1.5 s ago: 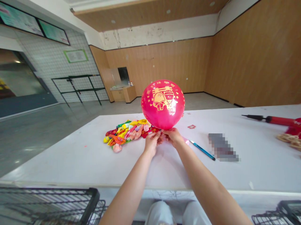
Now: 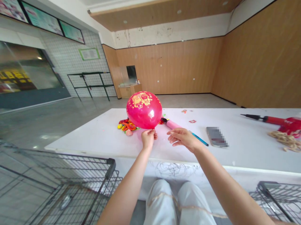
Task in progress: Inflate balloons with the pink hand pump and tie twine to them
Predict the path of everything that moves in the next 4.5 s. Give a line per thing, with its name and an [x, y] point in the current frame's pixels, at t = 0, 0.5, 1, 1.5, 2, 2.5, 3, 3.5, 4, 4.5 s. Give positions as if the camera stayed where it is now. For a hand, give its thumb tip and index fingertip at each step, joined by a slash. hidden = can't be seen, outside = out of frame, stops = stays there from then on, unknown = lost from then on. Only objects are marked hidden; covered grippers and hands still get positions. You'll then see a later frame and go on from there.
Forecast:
red balloon with gold print: [144, 110] [146, 111] [153, 113] [154, 113] [152, 111] [153, 109] [160, 107] [159, 107] [157, 108] [159, 108]
length of beige twine: [188, 207] [188, 207] outside [170, 220] [168, 150] [169, 144] [169, 139] [170, 137] [172, 141] [174, 144]
left hand: [155, 130]/[155, 132] [155, 132]/[154, 134] [155, 132]/[155, 135] [155, 132]/[155, 134] [156, 130]/[156, 133] [161, 128]/[160, 127] [163, 126]/[161, 127] [163, 126]/[160, 129] [163, 128]/[162, 131] [164, 129]/[164, 131]
right hand: [169, 134]/[168, 136] [169, 194]/[166, 193] [163, 200]/[162, 201] [160, 165]/[163, 165] [155, 122]/[158, 123] [160, 121]/[161, 124] [166, 121]/[166, 123] [170, 119]/[171, 121] [168, 119]/[168, 120] [163, 115]/[165, 118]

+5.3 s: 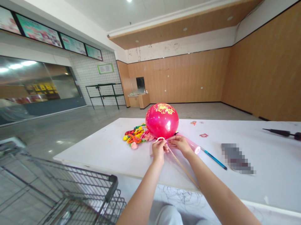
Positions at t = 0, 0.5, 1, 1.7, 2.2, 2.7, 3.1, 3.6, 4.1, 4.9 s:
red balloon with gold print: [162, 121] [160, 121] [163, 119] [163, 119] [168, 119] [170, 118] [161, 120] [167, 119] [169, 120] [171, 120]
length of beige twine: [179, 162] [182, 160] [181, 159] [177, 165] [177, 166] [180, 168] [181, 168] [180, 167] [181, 169] [179, 165]
left hand: [166, 140]/[166, 143] [169, 135]/[167, 136] [166, 134]/[164, 133] [161, 137]/[159, 140] [163, 139]/[163, 140] [169, 138]/[169, 141] [170, 140]/[171, 143] [168, 140]/[169, 142] [167, 140]/[168, 141] [168, 136]/[166, 136]
right hand: [170, 141]/[169, 140] [167, 138]/[166, 141] [168, 139]/[165, 141] [167, 140]/[166, 141] [166, 140]/[165, 142] [171, 136]/[169, 137] [172, 135]/[171, 137] [171, 134]/[171, 137] [167, 129]/[164, 133] [168, 143]/[166, 142]

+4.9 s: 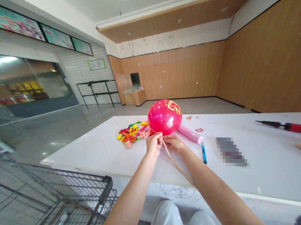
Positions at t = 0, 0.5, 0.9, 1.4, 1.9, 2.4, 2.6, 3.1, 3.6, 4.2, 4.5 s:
red balloon with gold print: [165, 117] [166, 108] [172, 113] [154, 116] [168, 116] [160, 116] [161, 116] [166, 118] [165, 118] [164, 114] [168, 116]
left hand: [163, 133]/[161, 134] [161, 132]/[158, 129] [158, 132]/[155, 131] [159, 135]/[159, 136] [161, 138]/[162, 139] [160, 137]/[161, 139] [160, 137]/[161, 138] [159, 137]/[160, 138] [162, 134]/[161, 135] [164, 131]/[162, 132] [160, 129]/[157, 130]
right hand: [163, 141]/[161, 139] [162, 138]/[161, 138] [162, 139]/[163, 139] [162, 137]/[161, 138] [161, 137]/[159, 138] [160, 138]/[160, 140] [162, 133]/[164, 138] [163, 131]/[160, 132] [162, 142]/[160, 141] [160, 143]/[158, 140] [162, 138]/[163, 140]

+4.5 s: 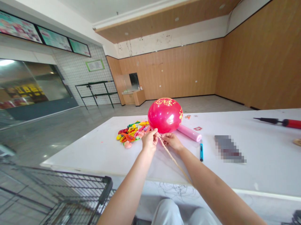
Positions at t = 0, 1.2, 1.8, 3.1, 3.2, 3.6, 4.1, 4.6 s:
red balloon with gold print: [166, 116] [162, 117] [162, 117] [161, 117] [165, 117] [164, 116] [163, 118] [156, 116]
length of beige twine: [173, 159] [173, 164] [173, 164] [173, 164] [174, 164] [176, 167] [173, 163] [173, 162]
left hand: [158, 129]/[156, 130] [159, 137]/[159, 138] [158, 139]/[159, 141] [159, 137]/[159, 140] [159, 138]/[159, 139] [158, 138]/[159, 138] [158, 135]/[157, 137] [160, 136]/[158, 136]
right hand: [160, 137]/[162, 140] [162, 134]/[161, 136] [157, 137]/[154, 140] [160, 134]/[160, 135] [161, 134]/[161, 133] [155, 127]/[152, 124] [160, 139]/[160, 140] [160, 141]/[158, 139]

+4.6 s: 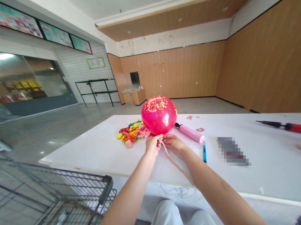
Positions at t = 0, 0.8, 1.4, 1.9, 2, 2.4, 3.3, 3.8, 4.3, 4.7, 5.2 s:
right hand: [162, 141]/[160, 138] [161, 140]/[163, 142] [163, 136]/[164, 138] [165, 132]/[166, 136] [165, 133]/[165, 136] [163, 136]/[164, 139] [162, 138]/[163, 139] [164, 137]/[164, 138] [162, 141]/[159, 138] [164, 139]/[162, 139] [165, 135]/[165, 137]

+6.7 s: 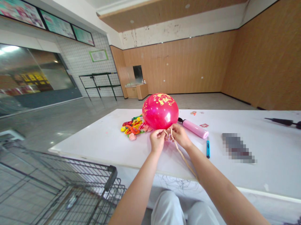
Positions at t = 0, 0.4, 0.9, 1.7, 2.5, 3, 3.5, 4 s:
red balloon with gold print: [160, 112] [162, 111] [166, 107] [165, 111] [162, 111] [162, 111] [166, 111] [166, 111]

